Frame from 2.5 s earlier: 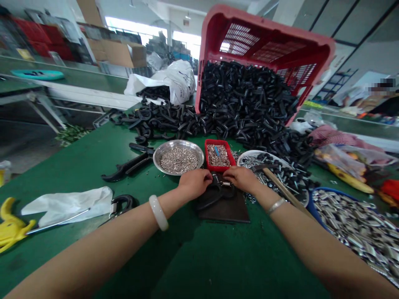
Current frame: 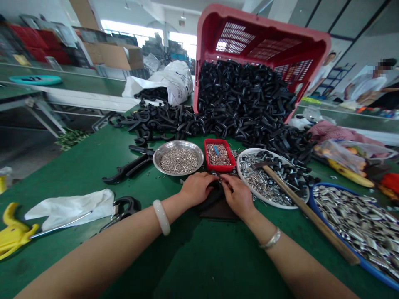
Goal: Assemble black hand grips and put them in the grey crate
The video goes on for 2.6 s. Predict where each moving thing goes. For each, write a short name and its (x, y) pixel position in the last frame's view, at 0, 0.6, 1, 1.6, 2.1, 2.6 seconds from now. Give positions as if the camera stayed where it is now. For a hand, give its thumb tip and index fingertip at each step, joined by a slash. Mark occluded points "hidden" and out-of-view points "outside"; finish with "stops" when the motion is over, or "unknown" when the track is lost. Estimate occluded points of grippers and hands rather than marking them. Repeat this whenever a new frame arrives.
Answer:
wooden-handled hammer: (300, 204) (300, 204) (300, 204) (299, 205) (279, 211) (294, 200)
black hand grip with spring: (214, 193) (212, 196) (218, 192) (223, 191) stops
left hand: (211, 188)/(217, 178) (211, 188)/(214, 178) (217, 188)/(225, 185) (223, 199)/(225, 186) stops
right hand: (224, 182)/(219, 176) (222, 189)/(214, 177) (260, 196)/(256, 178) (307, 222)/(297, 202) (313, 251)/(297, 219) (324, 252)/(311, 216)

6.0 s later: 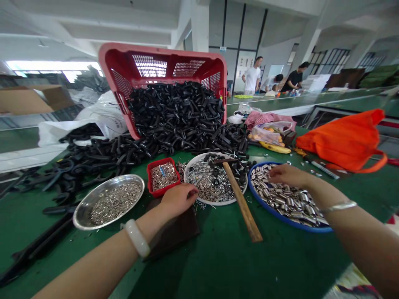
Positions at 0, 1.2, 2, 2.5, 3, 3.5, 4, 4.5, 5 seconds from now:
black grip handle with adjuster slot: hidden hidden hidden hidden (137, 171) (137, 167) (165, 216) (169, 225) (163, 236)
steel coil spring: hidden (201, 194) (195, 193) (191, 202) (191, 204) (194, 199) hidden hidden hidden
left hand: (197, 196)/(199, 194) (198, 192)/(198, 189) (142, 176)/(145, 174) (132, 171)/(127, 153) (139, 173)/(147, 169) (139, 167)/(138, 165) (171, 200)/(173, 199) (175, 210)/(178, 211) (169, 221)/(177, 223)
right hand: (266, 177)/(266, 177) (205, 195)/(202, 190) (189, 197)/(191, 183) (190, 207)/(185, 197) (189, 207)/(184, 199) (192, 202)/(189, 193) (176, 186)/(178, 176) (172, 194)/(172, 184) (171, 202)/(172, 196)

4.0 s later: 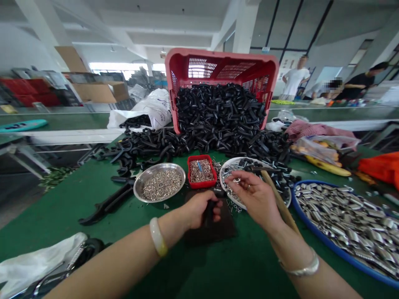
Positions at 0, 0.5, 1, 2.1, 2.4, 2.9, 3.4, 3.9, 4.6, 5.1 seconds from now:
black grip handle with adjuster slot: (210, 209) (215, 218) (215, 226) (204, 207) (205, 206) (205, 208) stops
left hand: (216, 195)/(218, 195) (220, 206)/(222, 208) (219, 215)/(226, 219) (203, 185)/(207, 195) (202, 185)/(208, 194) (202, 187)/(208, 198) (207, 184)/(211, 192) stops
right hand: (231, 184)/(231, 175) (227, 190)/(226, 182) (223, 198)/(221, 192) (207, 175)/(208, 174) (207, 172)/(206, 171) (208, 192)/(203, 193) (207, 179)/(204, 175) (204, 166)/(205, 168) (237, 174)/(234, 174) (249, 178)/(248, 174)

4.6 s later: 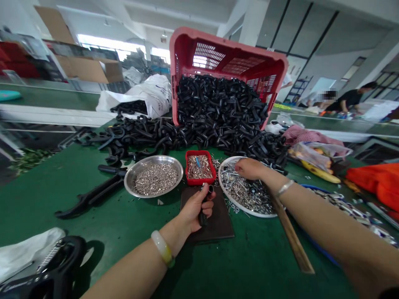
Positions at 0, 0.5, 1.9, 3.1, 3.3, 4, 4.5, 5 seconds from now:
steel coil spring: (211, 189) (211, 189) (209, 182) (209, 190) (214, 196) (222, 207) stops
adjusting screw with black knob: hidden (252, 173) (219, 206) (212, 205) (210, 214) stops
left hand: (208, 184)/(211, 193) (209, 185)/(211, 193) (213, 190)/(217, 197) (223, 215)/(213, 201) (215, 228)/(210, 208) (195, 166)/(192, 164) (200, 173)/(198, 173) (202, 168)/(197, 168)
right hand: (237, 173)/(234, 173) (250, 178)/(248, 174) (222, 210)/(221, 202) (221, 199)/(218, 223) (221, 206)/(214, 195) (275, 208)/(277, 204) (278, 209)/(276, 205) (278, 210)/(276, 205)

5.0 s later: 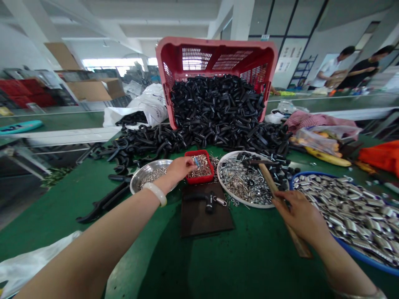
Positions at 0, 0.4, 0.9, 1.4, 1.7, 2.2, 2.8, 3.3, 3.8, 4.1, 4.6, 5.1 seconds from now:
wooden-handled hammer: (279, 199) (280, 201) (279, 201) (280, 201) (291, 203) (254, 216) (285, 212) (282, 204) stops
black grip handle with adjuster slot: (201, 199) (201, 199) (206, 202) (207, 202) (202, 201) (204, 201) (204, 201) (217, 198) (204, 212) (206, 210) (206, 201) (205, 206)
curved black grip handle: (120, 178) (120, 178) (120, 178) (120, 178) (120, 178) (120, 178) (120, 178) (120, 178) (120, 180) (117, 164) (194, 190) (193, 192)
steel coil spring: (221, 201) (221, 201) (221, 201) (222, 202) (221, 202) (221, 201) (218, 199) (217, 194) (216, 189) (217, 188) (216, 175) (215, 179)
adjusting screw with black knob: (209, 208) (209, 208) (209, 208) (210, 208) (209, 207) (212, 206) (211, 205) (224, 203) hidden hidden hidden hidden
left hand: (198, 166)/(194, 168) (210, 187)/(211, 181) (215, 190)/(211, 190) (216, 194)/(212, 193) (211, 214)/(213, 190) (213, 213)/(207, 194) (212, 213)/(205, 191) (231, 215)/(215, 192) (129, 182)/(131, 176) (116, 145)/(124, 148) (202, 169)/(205, 175) (197, 169)/(202, 176)
right hand: (276, 199)/(275, 195) (274, 203)/(280, 190) (275, 202)/(276, 190) (274, 201)/(277, 188) (284, 205)/(288, 186) (270, 240)/(258, 212) (279, 210)/(277, 192) (221, 181)/(217, 185) (207, 190)/(208, 196) (209, 188)/(211, 194) (209, 178)/(209, 179) (208, 180)/(208, 181)

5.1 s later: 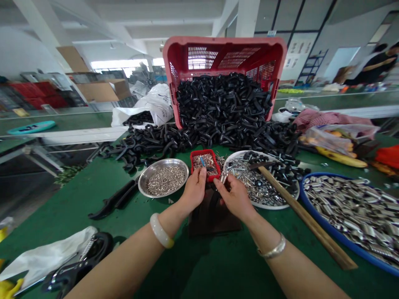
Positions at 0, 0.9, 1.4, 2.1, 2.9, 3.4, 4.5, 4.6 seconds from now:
black grip handle with adjuster slot: (213, 205) (214, 207) (217, 198) (212, 205) (204, 204) stops
curved black grip handle: (201, 191) (206, 200) (212, 184) (213, 191) (206, 189) (206, 189) (212, 189) (212, 189)
steel coil spring: (223, 179) (219, 190) (221, 193) stops
left hand: (205, 168)/(209, 175) (213, 178)/(215, 189) (228, 208)/(211, 176) (216, 224)/(215, 182) (200, 172)/(199, 168) (199, 172)/(199, 173) (212, 189)/(210, 190) (212, 189)/(209, 190)
right hand: (216, 180)/(215, 180) (212, 190)/(215, 193) (216, 181)/(215, 188) unknown

